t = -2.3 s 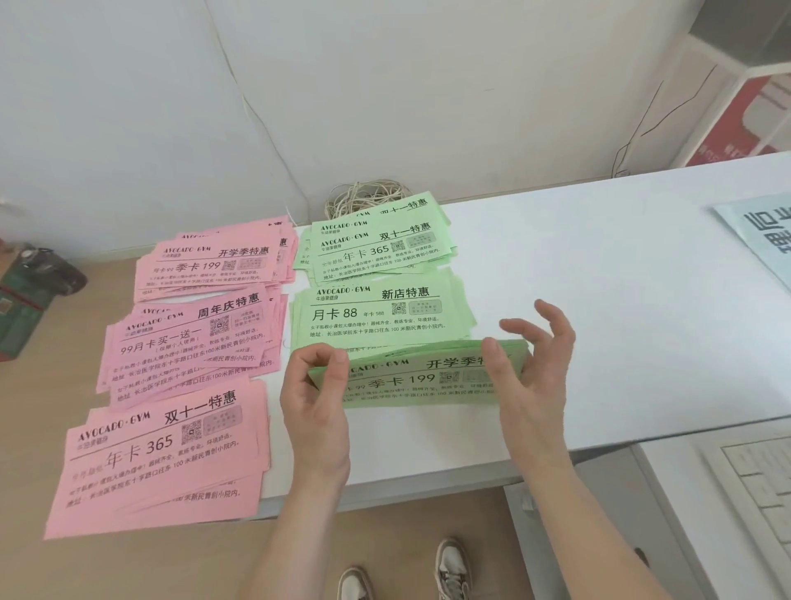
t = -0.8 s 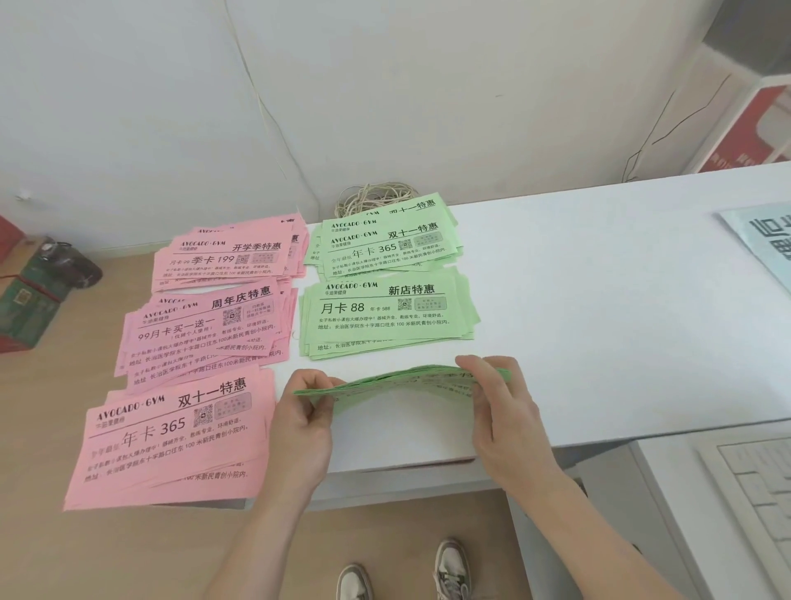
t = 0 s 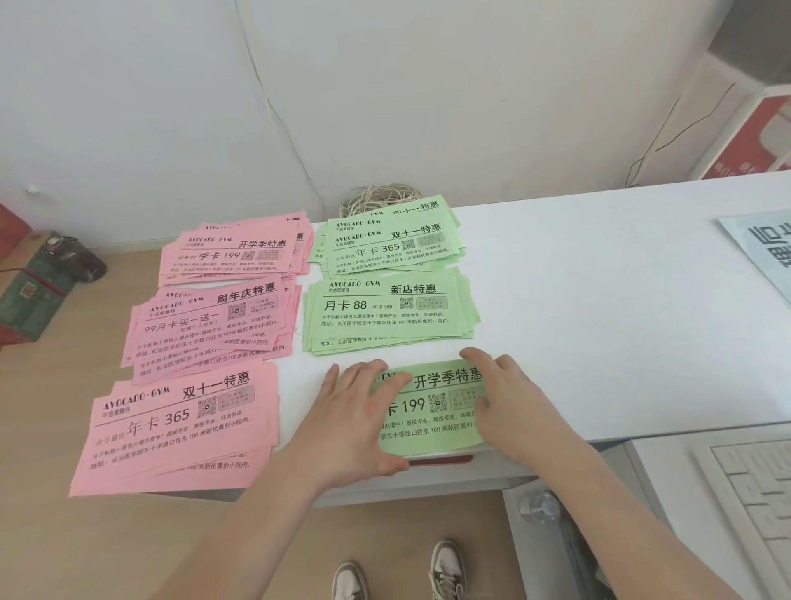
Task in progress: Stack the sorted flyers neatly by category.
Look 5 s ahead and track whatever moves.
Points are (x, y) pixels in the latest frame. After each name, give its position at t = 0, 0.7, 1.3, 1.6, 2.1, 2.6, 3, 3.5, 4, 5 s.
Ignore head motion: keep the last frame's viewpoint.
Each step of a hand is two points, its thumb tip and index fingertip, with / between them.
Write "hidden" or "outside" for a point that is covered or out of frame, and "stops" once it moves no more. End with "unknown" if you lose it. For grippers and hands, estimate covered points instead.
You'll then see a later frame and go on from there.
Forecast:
green 199 season-card flyer stack: (408, 411) (417, 413) (424, 412) stops
pink 365 annual-card flyer stack: (180, 428) (180, 428) (180, 428) (198, 430) (174, 443) (175, 376) (175, 395) (182, 396) (182, 392) (196, 430)
left hand: (412, 458)/(408, 361) (403, 461)/(411, 361) (320, 380)/(303, 322) (119, 411)/(105, 393) (106, 442)/(98, 424) (90, 404)/(75, 384) (110, 396)/(87, 377) (114, 393)/(92, 371) (125, 396)/(104, 365) (171, 487)/(191, 396)
right hand: (478, 394)/(461, 347) (450, 466)/(427, 357) (431, 394)/(437, 330) (259, 425)/(258, 374) (225, 452)/(236, 401) (225, 386)/(215, 344) (242, 392)/(229, 329) (252, 400)/(226, 343) (230, 400)/(218, 358) (231, 421)/(227, 378)

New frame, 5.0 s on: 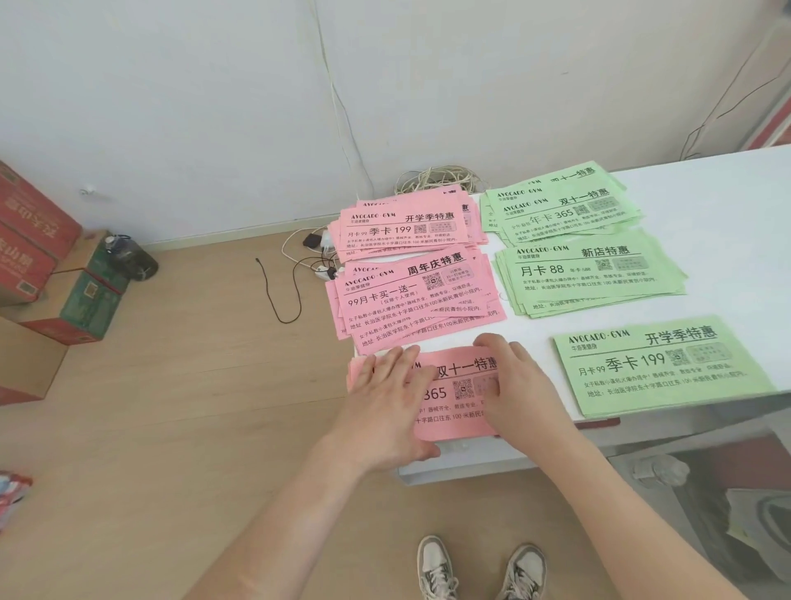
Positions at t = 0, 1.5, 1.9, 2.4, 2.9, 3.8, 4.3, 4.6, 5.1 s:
pink anniversary flyer stack: (417, 298) (411, 298) (394, 301) (416, 275) (426, 278) (419, 281) (419, 283) (419, 280) (422, 277)
left hand: (443, 445)/(436, 360) (357, 301)/(319, 281) (341, 317)/(327, 298) (349, 286)/(343, 264) (373, 285)/(359, 248) (360, 277)/(381, 234) (365, 287)/(366, 241) (367, 287)/(368, 255) (361, 283)/(365, 250)
right hand: (491, 380)/(474, 341) (482, 319)/(473, 293) (469, 327)/(449, 304) (468, 270)/(471, 237) (481, 269)/(484, 240) (482, 277)/(464, 254) (468, 274)/(479, 217) (473, 276)/(467, 251) (490, 281)/(479, 248)

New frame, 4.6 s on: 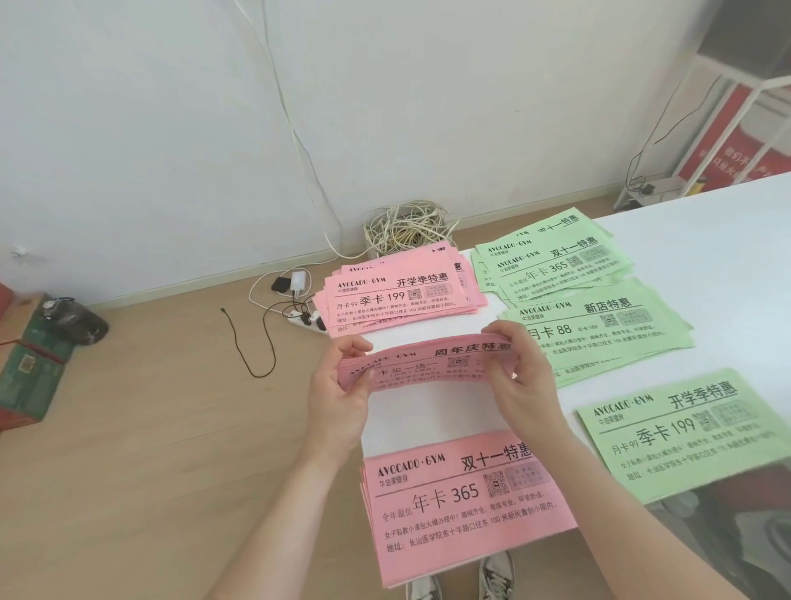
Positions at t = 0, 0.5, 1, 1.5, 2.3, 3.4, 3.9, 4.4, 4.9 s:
pink anniversary flyer stack: (426, 361) (429, 357) (423, 375) (427, 377) (429, 378) (419, 380) stops
green 88 monthly-card flyer stack: (597, 330) (597, 330) (597, 330) (597, 330) (597, 330) (589, 334) (605, 339) (622, 325) (640, 306)
left hand: (371, 376)/(373, 348) (363, 373)/(368, 342) (373, 385)/(349, 338) (395, 422)/(360, 357) (396, 427)/(401, 340) (580, 385)/(554, 334) (597, 387)/(578, 345) (584, 333)/(546, 275) (596, 319)/(608, 289)
right hand: (488, 356)/(480, 332) (504, 358)/(492, 327) (499, 359)/(493, 317) (494, 357)/(499, 327) (463, 411)/(431, 322) (648, 316)/(663, 286) (648, 321)/(655, 313) (688, 299)/(684, 276) (712, 298)/(721, 270)

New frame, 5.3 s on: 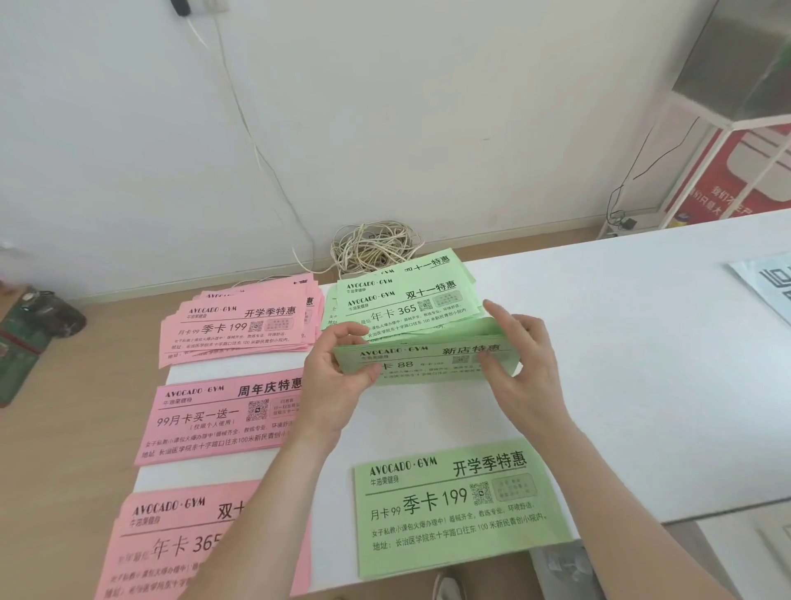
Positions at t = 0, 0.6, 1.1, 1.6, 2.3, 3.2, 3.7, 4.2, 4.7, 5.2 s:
green 88 monthly-card flyer stack: (426, 359) (431, 357) (430, 354) (429, 355) (424, 366) (427, 389) (424, 390) (426, 385) (441, 390) (441, 390)
pink 199 season-card flyer stack: (242, 319) (242, 319) (242, 319) (242, 319) (242, 319) (242, 319) (242, 319) (242, 319) (242, 320) (259, 327)
left hand: (382, 369)/(370, 329) (381, 360)/(369, 322) (387, 368)/(373, 335) (380, 373)/(371, 346) (367, 383)/(367, 361) (399, 429)/(406, 358) (403, 427)/(408, 358) (409, 407)/(399, 344) (153, 332)/(143, 311) (191, 336)/(182, 322)
right hand: (484, 351)/(495, 293) (510, 320)/(511, 296) (518, 322)/(507, 307) (488, 337)/(483, 309) (489, 360)/(473, 337) (481, 367)/(460, 326) (453, 422)/(428, 350) (443, 417)/(425, 346) (284, 337)/(276, 313) (316, 335)/(314, 317)

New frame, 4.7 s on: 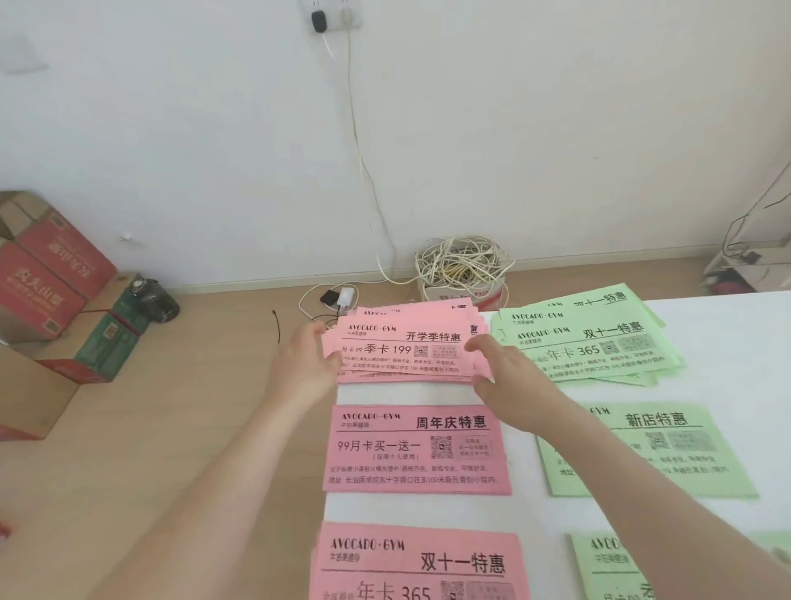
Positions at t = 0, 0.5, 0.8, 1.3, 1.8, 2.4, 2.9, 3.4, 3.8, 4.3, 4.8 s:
pink 199 season-card flyer stack: (408, 343) (408, 348) (393, 347) (396, 357) (409, 319) (406, 344) (407, 342) (406, 334) (409, 339) (409, 338) (413, 349)
left hand: (336, 350)/(322, 326) (356, 354)/(347, 339) (327, 353)/(329, 341) (337, 351)/(330, 333) (354, 342)/(345, 308) (356, 350)/(347, 292) (356, 345)/(353, 301) (355, 347)/(348, 320) (348, 353)/(349, 328) (344, 349)/(347, 326) (351, 355)/(346, 335)
right hand: (479, 372)/(464, 344) (497, 370)/(490, 348) (487, 363)/(484, 343) (452, 363)/(472, 330) (475, 331)/(477, 290) (466, 353)/(466, 305) (459, 351)/(445, 304) (465, 340)/(449, 312) (467, 352)/(472, 294) (463, 347)/(459, 329) (466, 355)/(466, 335)

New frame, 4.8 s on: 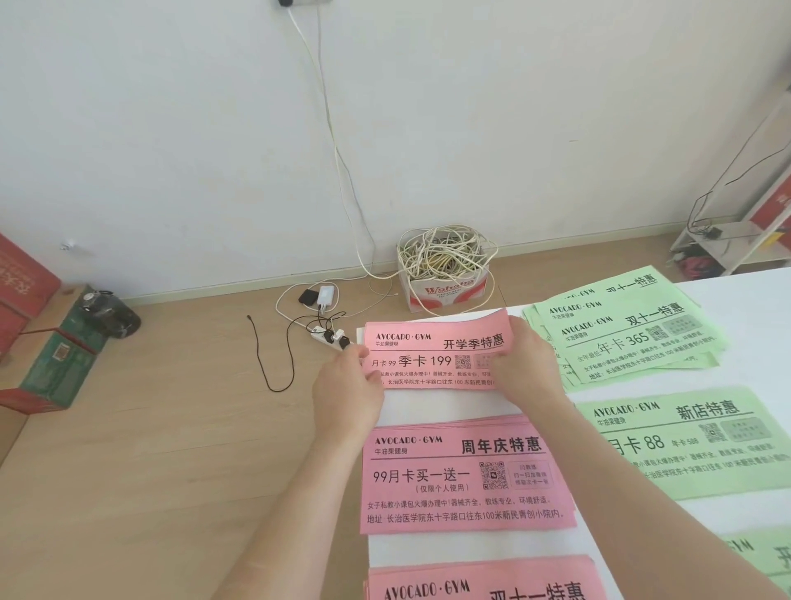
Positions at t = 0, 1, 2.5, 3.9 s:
green 365 annual-card flyer stack: (624, 328) (624, 328) (641, 327) (638, 311)
left hand: (372, 368)/(361, 345) (394, 388)/(371, 364) (611, 368)/(586, 343) (622, 351)/(610, 318)
right hand: (501, 357)/(496, 335) (505, 350)/(505, 336) (710, 352)/(720, 307) (678, 287)/(661, 292)

